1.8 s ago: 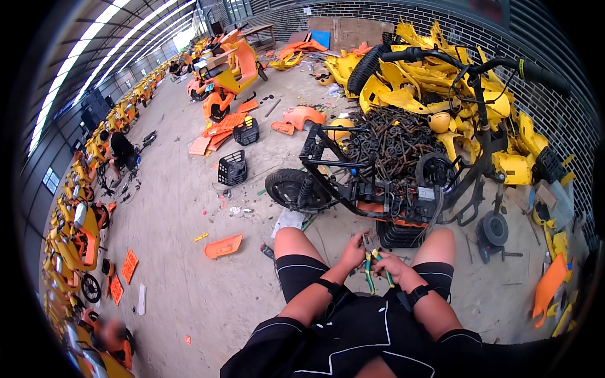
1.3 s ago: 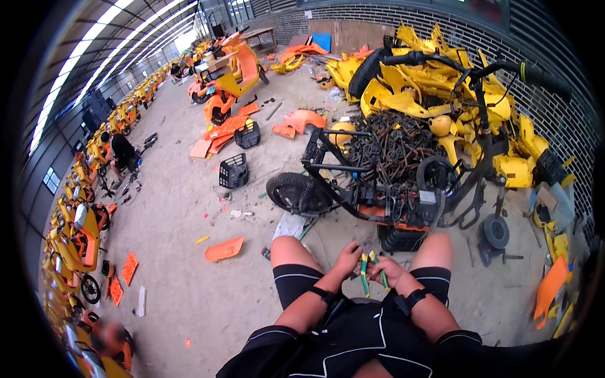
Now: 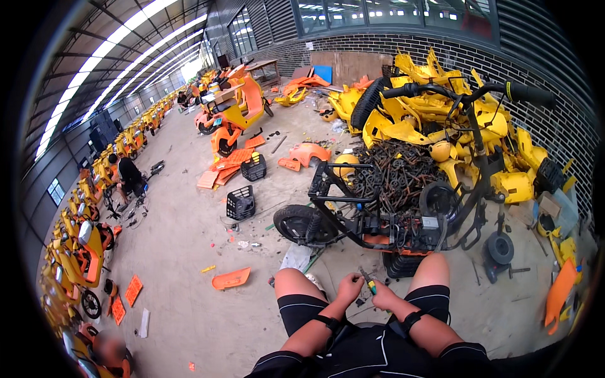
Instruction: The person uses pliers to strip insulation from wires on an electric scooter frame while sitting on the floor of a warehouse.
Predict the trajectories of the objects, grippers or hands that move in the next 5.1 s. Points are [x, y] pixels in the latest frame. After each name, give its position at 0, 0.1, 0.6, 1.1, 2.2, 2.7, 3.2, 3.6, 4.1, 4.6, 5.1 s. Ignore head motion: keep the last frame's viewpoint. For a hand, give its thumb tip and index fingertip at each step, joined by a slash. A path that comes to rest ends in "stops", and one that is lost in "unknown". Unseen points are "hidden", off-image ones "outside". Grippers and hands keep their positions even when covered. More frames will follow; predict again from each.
green and yellow pliers: [371, 283] [370, 283] [369, 288] [373, 289] [383, 288] [375, 286] [374, 281] [373, 265] [373, 251] stops
left hand: [364, 277]/[360, 277] [364, 278]/[360, 278] [361, 284]/[357, 285] [367, 283]/[362, 283] [374, 283]/[373, 282] [373, 277]/[369, 285] [368, 267]/[367, 276] [364, 252]/[364, 261] [362, 244]/[362, 242] [365, 241]/[363, 242] [366, 238]/[364, 238]
right hand: [375, 299]/[371, 283] [373, 299]/[370, 284] [372, 300]/[370, 284] [379, 299]/[375, 283] [387, 300]/[382, 287] [378, 296]/[375, 280] [375, 298]/[376, 281] [381, 282]/[377, 264] [380, 264]/[376, 251] [378, 264]/[378, 254] [380, 259]/[380, 242]

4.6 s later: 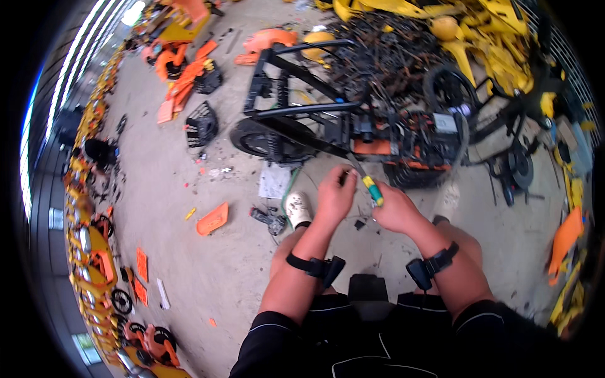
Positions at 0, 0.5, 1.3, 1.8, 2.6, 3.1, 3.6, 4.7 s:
green and yellow pliers: [369, 182] [368, 180] [362, 175] [359, 165] [364, 170] [355, 177] [356, 177] [361, 174]
left hand: [354, 173]/[351, 172] [354, 170]/[351, 168] [346, 169]/[344, 170] [342, 158]/[340, 154] [349, 165]/[351, 135] [340, 169]/[353, 149] [340, 172]/[354, 150] [346, 168]/[359, 146]
right hand: [377, 206]/[376, 186] [380, 202]/[378, 170] [378, 195]/[374, 174] [371, 186]/[364, 162] [376, 189]/[368, 171] [364, 195]/[358, 179] [366, 196]/[363, 181] [369, 195]/[363, 185]

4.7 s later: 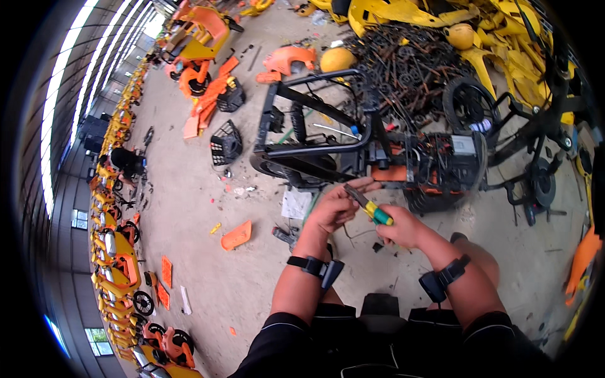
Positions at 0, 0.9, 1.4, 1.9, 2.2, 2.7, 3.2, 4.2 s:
green and yellow pliers: [372, 208] [389, 191] [385, 192] [379, 198] stops
left hand: [355, 205]/[370, 181] [349, 177]/[356, 165] [352, 179]/[352, 171] [361, 184]/[359, 178] [365, 188]/[364, 187] [365, 189]/[363, 190] [364, 191]/[360, 192] [365, 188]/[361, 197]
right hand: [378, 230]/[374, 219] [402, 214]/[378, 207] [385, 211]/[377, 200] [381, 219]/[378, 213] [384, 222]/[380, 216] [388, 218]/[382, 199] [386, 220]/[378, 196] [385, 218]/[384, 191]

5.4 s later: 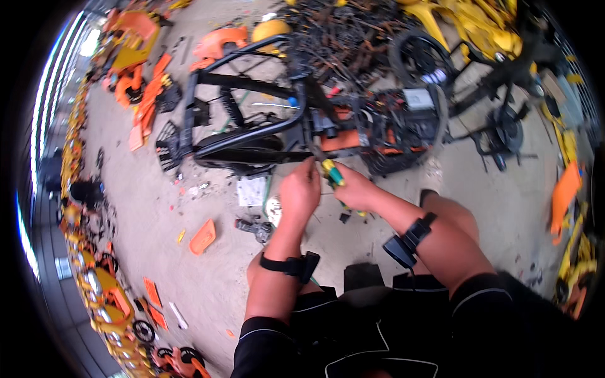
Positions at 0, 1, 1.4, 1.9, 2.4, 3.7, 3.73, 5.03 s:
green and yellow pliers: [328, 166] [334, 181] [332, 184] [333, 182] [334, 182] [351, 184] [349, 185] [331, 190]
left hand: [316, 167]/[314, 158] [320, 180]/[318, 177] [318, 182]/[315, 179] [318, 179]/[315, 176] [320, 178]/[317, 180] [317, 174]/[315, 175] [318, 174]/[316, 175] [316, 164]/[314, 167]
right hand: [337, 191]/[329, 162] [346, 202]/[335, 181] [344, 202]/[333, 179] [339, 202]/[337, 175] [338, 200]/[337, 180] [356, 200]/[349, 194] [355, 202]/[348, 196] [344, 210]/[340, 202]

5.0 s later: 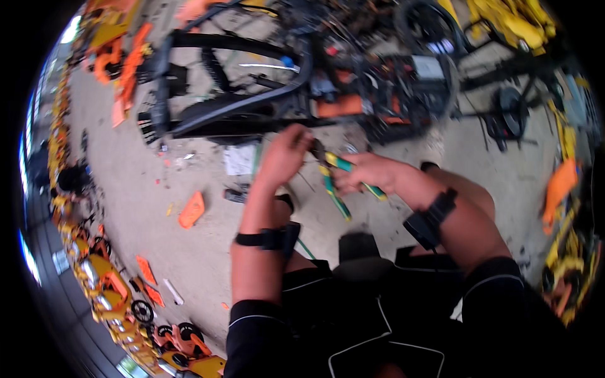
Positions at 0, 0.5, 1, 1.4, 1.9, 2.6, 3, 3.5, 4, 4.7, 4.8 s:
green and yellow pliers: [329, 165] [322, 179] [331, 157] stops
small metal wire piece: hidden [275, 131] [309, 144] [307, 142] [311, 156] [309, 153] [308, 156] [305, 156] [304, 156] [305, 160] [306, 161]
left hand: [311, 135]/[310, 138] [273, 134]/[277, 137] [306, 148]/[313, 150] [305, 148]/[312, 145] [307, 158]/[308, 149] [307, 158]/[307, 151] [310, 162]/[306, 152] [303, 160]/[302, 152] [303, 160]/[302, 155] [302, 162]/[311, 158] [304, 162]/[313, 158]
right hand: [344, 188]/[340, 178] [334, 203]/[319, 189] [345, 185]/[330, 151] [350, 182]/[342, 136] [352, 170]/[348, 136] [354, 170]/[346, 134] [353, 169]/[346, 135] stops

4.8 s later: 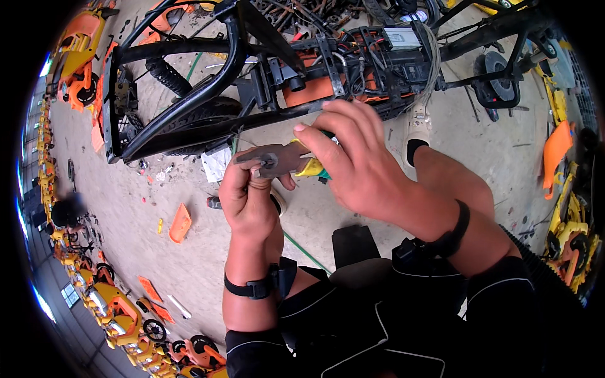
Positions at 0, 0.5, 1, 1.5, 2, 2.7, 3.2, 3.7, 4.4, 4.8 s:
green and yellow pliers: [298, 158] [308, 159] [305, 161] [303, 158] [307, 149] [327, 131] [317, 149] [308, 137] [302, 142] [304, 141]
small metal wire piece: [264, 163] [268, 147] [267, 150] [266, 146] [265, 143] [252, 146] [270, 145] stops
left hand: [260, 165]/[272, 159] [264, 149]/[276, 157] [262, 151]/[275, 161] [261, 150]/[274, 158] [260, 147]/[270, 156] [252, 151]/[257, 148] [270, 152]/[267, 146] stops
right hand: [325, 162]/[301, 127] [308, 184]/[299, 153] [306, 184]/[300, 158] [304, 179]/[297, 155] [319, 168]/[302, 141] [332, 158]/[319, 132] [333, 180]/[306, 148] [339, 152]/[298, 108] [335, 139]/[294, 110] [338, 138]/[299, 109]

